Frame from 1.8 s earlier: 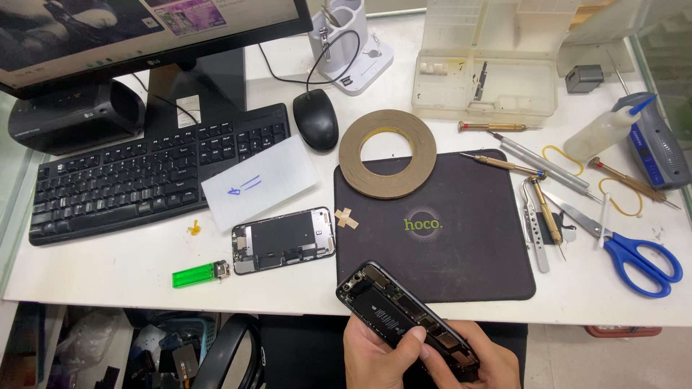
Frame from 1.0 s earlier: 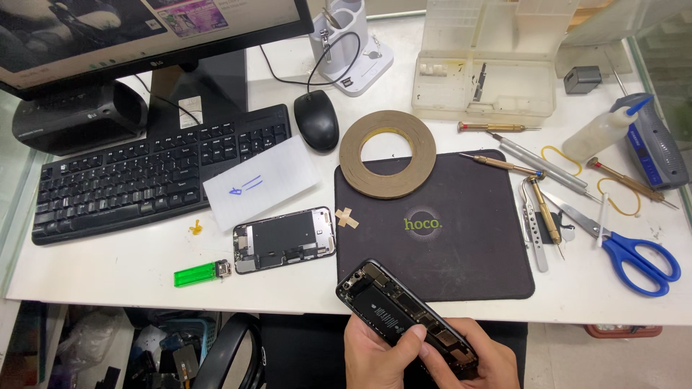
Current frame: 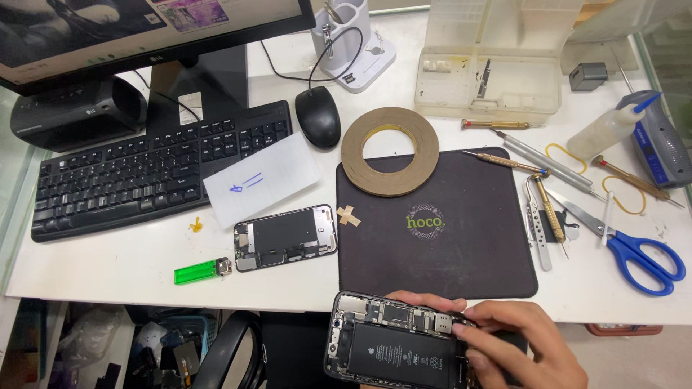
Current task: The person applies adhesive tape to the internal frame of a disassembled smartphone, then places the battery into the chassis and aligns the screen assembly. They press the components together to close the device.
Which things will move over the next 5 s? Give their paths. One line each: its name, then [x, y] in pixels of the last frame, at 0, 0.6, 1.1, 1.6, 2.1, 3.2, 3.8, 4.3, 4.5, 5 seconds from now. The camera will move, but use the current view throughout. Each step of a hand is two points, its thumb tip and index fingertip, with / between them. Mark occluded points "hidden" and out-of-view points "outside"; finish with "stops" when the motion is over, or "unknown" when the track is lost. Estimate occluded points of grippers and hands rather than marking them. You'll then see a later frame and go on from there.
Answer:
smartphone chassis with battery: [398, 341] [401, 339] [401, 327] [394, 325] [444, 259] [434, 257] stops
smartphone screen assembly: [285, 238] [285, 238] [285, 238] [285, 238] [285, 238] [300, 242] [293, 239] [443, 210] [442, 198] [454, 209]
white paper with blue marks: [262, 179] [262, 179] [262, 179] [262, 179] [262, 179] [246, 178] [262, 185] [268, 193] stops
left hand: [372, 324]/[418, 294] [398, 355]/[413, 284] [403, 318]/[402, 287] [401, 310]/[385, 290] [375, 308]/[350, 234] [314, 246]/[311, 188] [285, 272]/[288, 209] [394, 228]/[421, 181] [425, 227]/[432, 175] [418, 217]/[422, 200]
right hand: [467, 344]/[462, 322] [432, 361]/[420, 336] [459, 327]/[452, 300] [449, 329]/[444, 308] [479, 235]/[469, 232] [491, 259]/[493, 201] [516, 248]/[511, 207] [455, 220]/[447, 177] [479, 200]/[471, 175] [484, 222]/[478, 213]

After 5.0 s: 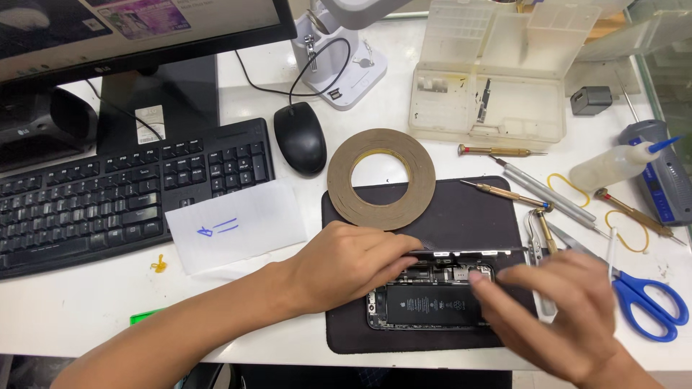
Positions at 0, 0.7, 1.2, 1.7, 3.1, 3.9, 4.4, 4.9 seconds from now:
smartphone screen assembly: [449, 254] [451, 271] [447, 267] [443, 266] stops
left hand: [411, 267]/[415, 248] [405, 281]/[413, 261] [408, 279]/[414, 258] stops
right hand: [484, 277]/[480, 272] [454, 308]/[448, 285] [456, 307]/[444, 284] [455, 306]/[441, 284] [462, 316]/[445, 285] [452, 309]/[440, 284] [452, 307]/[436, 283] [453, 303]/[437, 280]

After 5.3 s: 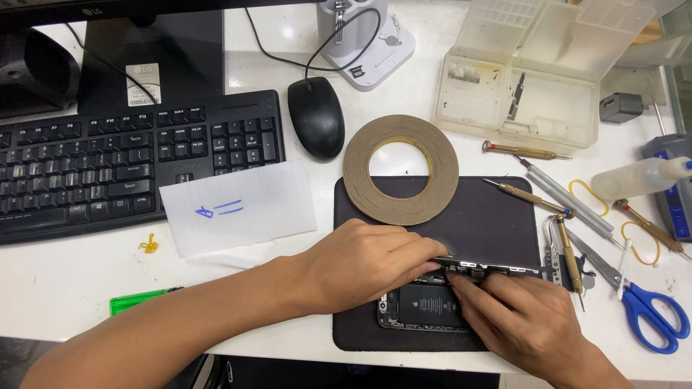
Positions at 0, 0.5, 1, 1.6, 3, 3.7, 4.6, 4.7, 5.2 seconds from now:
smartphone screen assembly: [463, 264] [462, 262] [458, 268] [470, 275] [472, 275] [469, 276] [466, 280] [467, 280] [465, 274]
left hand: [435, 277]/[438, 255] [434, 275]/[437, 251] [427, 280]/[434, 255] [419, 288]/[442, 266] [418, 283]/[449, 256] [415, 284]/[448, 258] [422, 285]/[445, 260] stops
right hand: [463, 298]/[454, 279] [467, 303]/[454, 276] [477, 309]/[455, 280] [445, 297]/[446, 284] [445, 301]/[446, 284] [446, 310]/[439, 286] [437, 309]/[436, 292] [436, 308]/[437, 294] [486, 318]/[481, 300]

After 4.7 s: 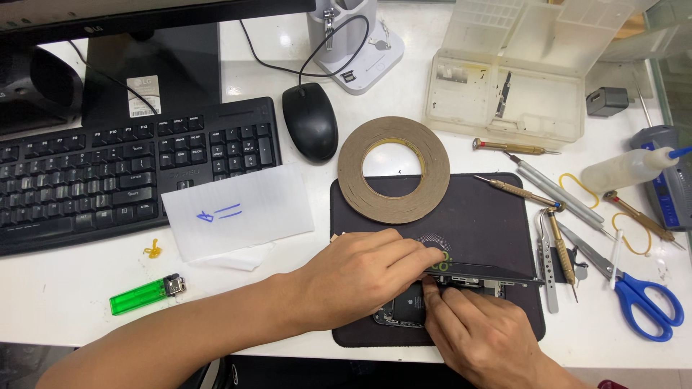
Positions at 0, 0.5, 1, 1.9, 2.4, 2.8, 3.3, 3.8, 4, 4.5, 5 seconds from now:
smartphone chassis with battery: [413, 308] [413, 308] [413, 308] [413, 308] [487, 356] [478, 361] [443, 350] [432, 316] [433, 304] [437, 285] [440, 305]
smartphone screen assembly: [458, 273] [456, 268] [456, 269] [459, 284] [454, 299] [444, 302] [425, 300] [422, 288] [425, 283] [434, 263] [432, 267]
left hand: [413, 278]/[435, 255] [412, 275]/[427, 260] [415, 276]/[427, 259] [423, 318]/[431, 274] [415, 335]/[426, 268] [408, 347]/[420, 263] [393, 337]/[385, 247] [390, 332]/[371, 239] [390, 326]/[368, 237] [338, 269]/[317, 228] [344, 243]/[331, 241]
right hand: [431, 304]/[432, 289] [481, 312]/[475, 294] [456, 312]/[447, 288] [501, 328]/[521, 267] [476, 340]/[474, 261] [470, 347]/[458, 260] [427, 340]/[390, 251] [427, 332]/[393, 242] [430, 324]/[408, 247] [438, 305]/[431, 238] [438, 305]/[424, 227]

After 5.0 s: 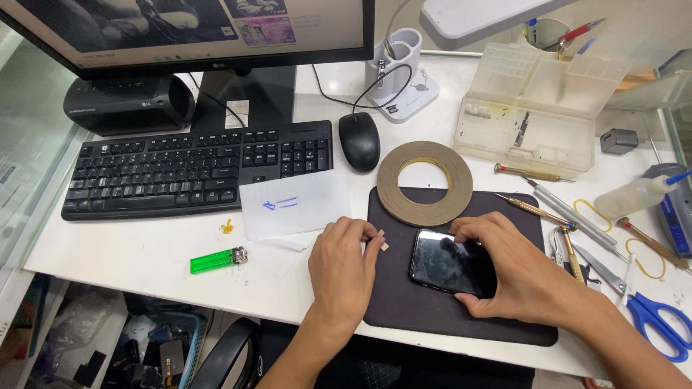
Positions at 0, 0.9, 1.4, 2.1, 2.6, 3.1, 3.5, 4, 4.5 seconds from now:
cross-shaped piece of tan tape: [382, 241] [325, 227] [292, 219] stops
left hand: [383, 239]/[373, 236] [314, 221]/[312, 190] [432, 309]/[449, 232] [416, 232]/[427, 198] [412, 234]/[429, 202] [416, 231]/[428, 201] stops
right hand: [462, 300]/[452, 229] [457, 299]/[453, 231] [462, 310]/[458, 250] [462, 312]/[456, 249] [463, 315]/[447, 239] [464, 314]/[453, 245] [463, 308]/[465, 264] stops

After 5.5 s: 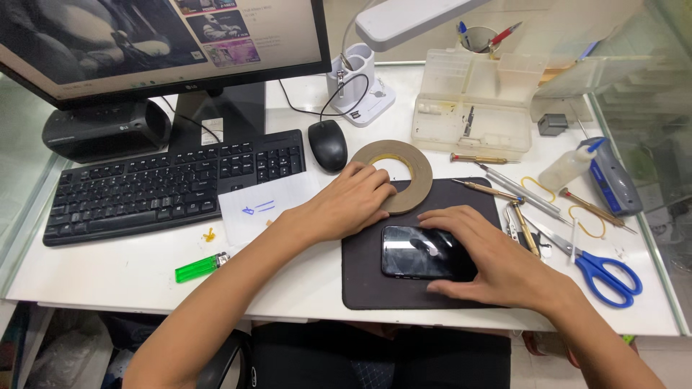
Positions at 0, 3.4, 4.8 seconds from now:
left hand: [387, 218]/[391, 196] [406, 368]/[393, 340] [403, 280]/[413, 211]
right hand: [433, 286]/[426, 226] outside [484, 131]/[464, 123]

